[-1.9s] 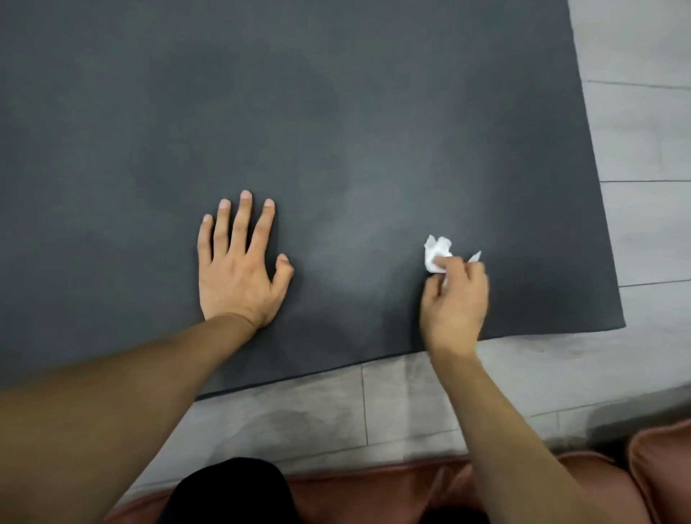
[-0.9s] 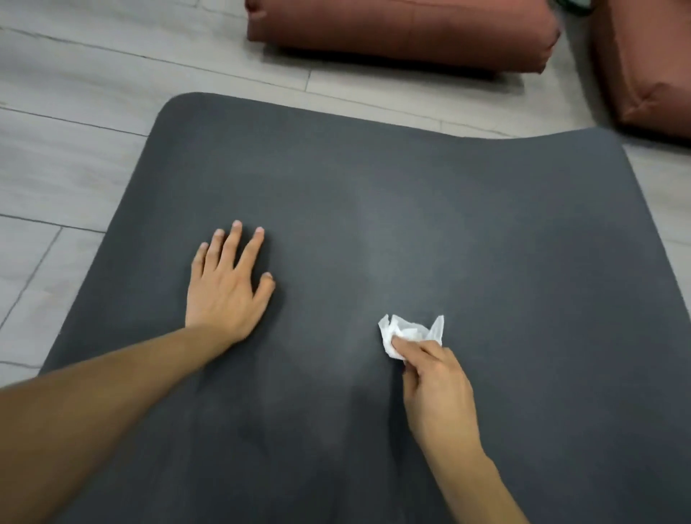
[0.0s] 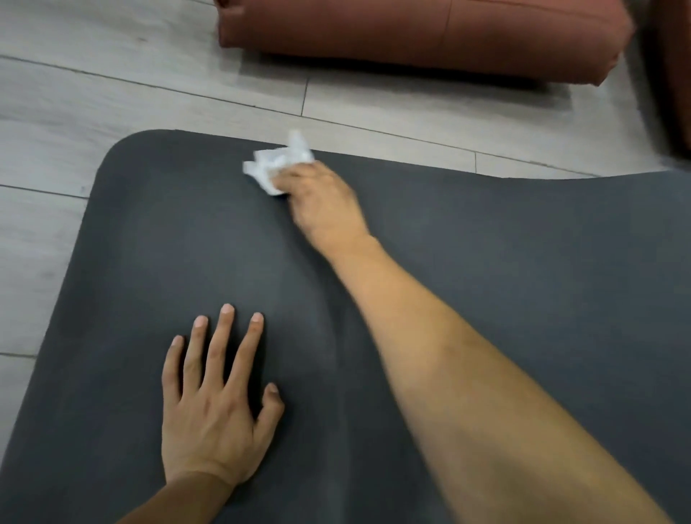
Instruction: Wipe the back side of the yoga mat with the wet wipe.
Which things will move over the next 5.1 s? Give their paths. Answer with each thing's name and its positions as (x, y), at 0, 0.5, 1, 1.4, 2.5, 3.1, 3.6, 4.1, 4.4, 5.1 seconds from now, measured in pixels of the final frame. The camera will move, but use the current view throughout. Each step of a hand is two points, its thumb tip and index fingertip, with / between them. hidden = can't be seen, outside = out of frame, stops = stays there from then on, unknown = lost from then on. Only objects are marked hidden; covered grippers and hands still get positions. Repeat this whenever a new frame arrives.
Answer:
white wet wipe: (278, 164) (262, 178) (274, 194) (471, 225) (456, 235) (439, 238) (478, 273) (424, 286) (310, 304) (248, 326)
left hand: (267, 385)/(249, 320) (267, 386)/(249, 321) (265, 384)/(249, 320) (264, 380)/(248, 320) (252, 421)/(229, 359) (218, 480)/(198, 403) stops
right hand: (306, 195)/(288, 186) (278, 218)/(259, 203) (286, 234)/(268, 218) (473, 264)/(460, 241) (457, 269)/(447, 258) (427, 269)/(420, 252) (479, 311)/(460, 282) (423, 318)/(413, 287) (311, 326)/(285, 319) (253, 372)/(237, 351)

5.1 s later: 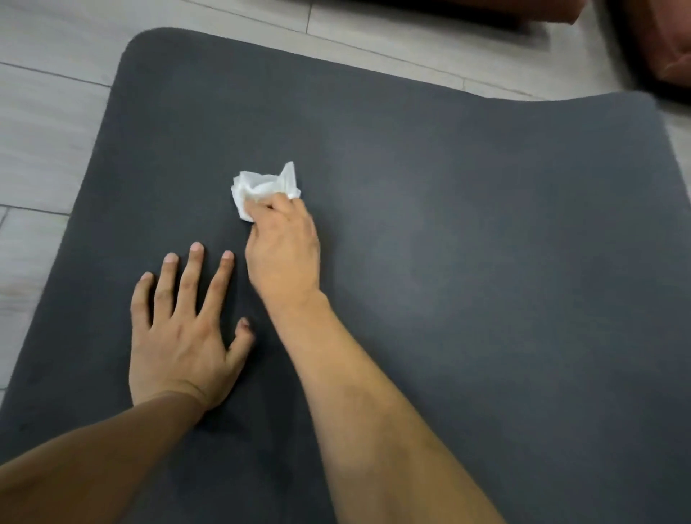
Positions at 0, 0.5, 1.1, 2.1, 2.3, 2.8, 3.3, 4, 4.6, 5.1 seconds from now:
white wet wipe: (265, 188) (337, 204) (328, 214) (461, 263) (462, 261) (402, 261) (473, 302) (297, 332) (269, 373) (347, 372)
left hand: (241, 318)/(219, 258) (239, 317)/(217, 259) (238, 316)/(216, 259) (234, 308)/(219, 258) (235, 333)/(221, 277) (209, 474)/(206, 393) (205, 472)/(206, 391) (207, 469)/(203, 391) stops
right hand: (268, 231)/(253, 213) (339, 240)/(326, 221) (330, 250)/(317, 233) (463, 300)/(454, 274) (463, 296)/(454, 271) (398, 292)/(392, 273) (458, 337)/(450, 314) (305, 379)/(294, 342) (277, 422)/(264, 382) (347, 424)/(336, 383)

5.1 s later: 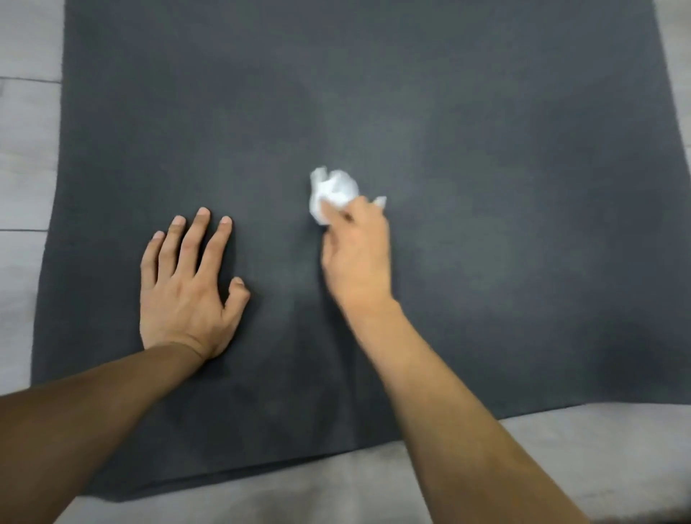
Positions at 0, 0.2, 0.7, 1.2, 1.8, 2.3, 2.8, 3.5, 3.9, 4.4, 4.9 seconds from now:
white wet wipe: (338, 193) (366, 198) (322, 247) (479, 227) (342, 272) (286, 319) (296, 334) (327, 376) (344, 391) (440, 386) (430, 294)
left hand: (234, 275)/(216, 220) (236, 274)/(218, 219) (233, 274)/(217, 219) (233, 273)/(216, 219) (234, 273)/(218, 219) (232, 274)/(217, 220) (231, 273)/(215, 220) (241, 273)/(220, 220) (270, 413)/(260, 344) (269, 410)/(262, 344) (230, 362)/(241, 325)
right hand: (343, 237)/(330, 207) (384, 227)/(369, 206) (336, 277)/(318, 253) (474, 261)/(470, 235) (363, 297)/(348, 286) (303, 353)/(286, 335) (307, 372)/(293, 347) (345, 402)/(330, 382) (342, 429)/(339, 395) (423, 422)/(424, 395) (439, 329)/(431, 312)

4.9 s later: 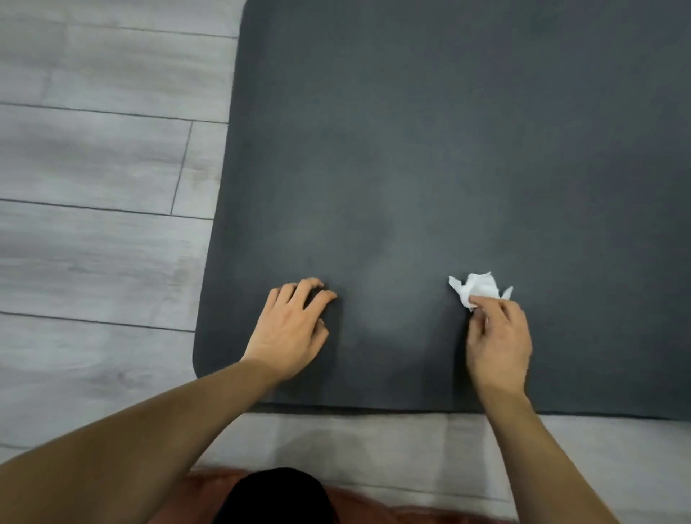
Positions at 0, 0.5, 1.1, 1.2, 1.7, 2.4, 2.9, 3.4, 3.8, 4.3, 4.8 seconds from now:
white wet wipe: (479, 290) (353, 215) (312, 61) (308, 62) outside (238, 24) (224, 47) (221, 66) (283, 41) (354, 37) (352, 37)
left hand: (316, 321)/(325, 296) (281, 157)/(268, 127) (285, 155)/(270, 120) (285, 155)/(270, 120) (287, 157)/(271, 120) (288, 159)/(271, 122) (288, 158)/(271, 122) (286, 157)/(270, 124) (286, 155)/(270, 123) (285, 152)/(270, 122) (276, 213)/(263, 175)
right hand: (486, 320)/(479, 305) (354, 228)/(342, 221) (324, 45)/(321, 42) (310, 66)/(313, 55) outside (255, 26)/(244, 24) (241, 43)/(230, 42) (236, 64)/(227, 62) (301, 50)/(291, 43) (370, 46)/(365, 34) (368, 43)/(362, 37)

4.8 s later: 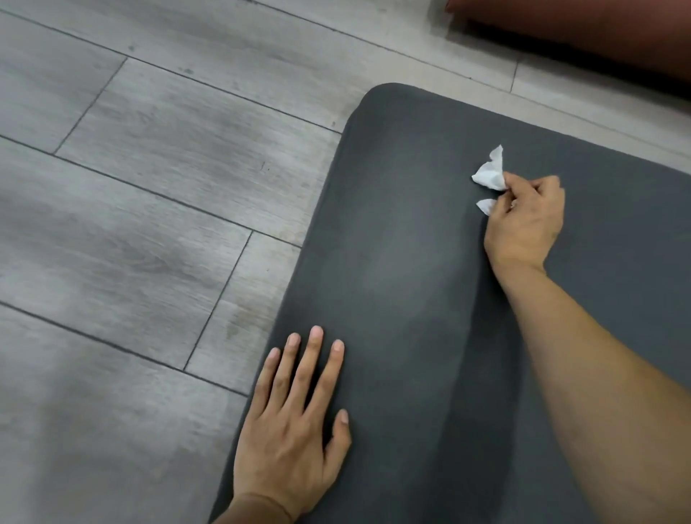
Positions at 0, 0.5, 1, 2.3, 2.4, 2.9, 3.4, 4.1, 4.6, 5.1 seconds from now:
white wet wipe: (491, 178) (433, 194) (439, 203) (299, 245) (414, 229) (372, 267) (336, 310) (309, 316) (392, 342) (438, 368)
left hand: (336, 410)/(330, 345) (338, 413)/(333, 344) (340, 402)/(337, 338) (313, 425)/(351, 333) (317, 429)/(354, 337) (282, 424)/(307, 371) (276, 438)/(296, 377) (267, 477)/(298, 372) (235, 520)/(273, 423) outside/(250, 458)
right hand: (515, 197)/(503, 181) (454, 208)/(440, 195) (452, 222)/(446, 205) (335, 253)/(327, 247) (435, 245)/(427, 239) (402, 283)/(389, 276) (362, 326)/(357, 318) (340, 330)/(328, 317) (415, 368)/(407, 356) (453, 406)/(446, 384)

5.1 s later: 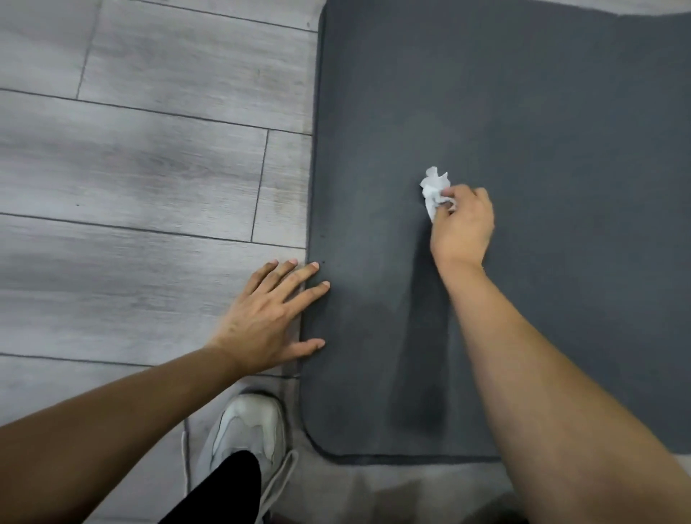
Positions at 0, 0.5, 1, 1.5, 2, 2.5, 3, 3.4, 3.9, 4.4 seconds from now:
white wet wipe: (436, 192) (449, 214) (459, 221) (417, 240) (332, 241) (458, 275) (437, 278) (326, 357) (330, 386) (436, 355)
left hand: (319, 342)/(318, 287) (314, 376)/(330, 320) (323, 404)/(334, 341) (310, 408)/(305, 356) (310, 409)/(298, 360) (310, 407)/(296, 360) (310, 416)/(314, 377) (311, 438)/(312, 381) (305, 435)/(303, 386) (317, 434)/(309, 383)
right hand: (452, 214)/(444, 203) (475, 225)/(462, 218) (478, 243)/(466, 225) (438, 255)/(429, 245) (360, 246)/(348, 239) (478, 294)/(466, 279) (452, 297)/(445, 282) (349, 384)/(335, 371) (345, 414)/(336, 399) (444, 385)/(440, 371)

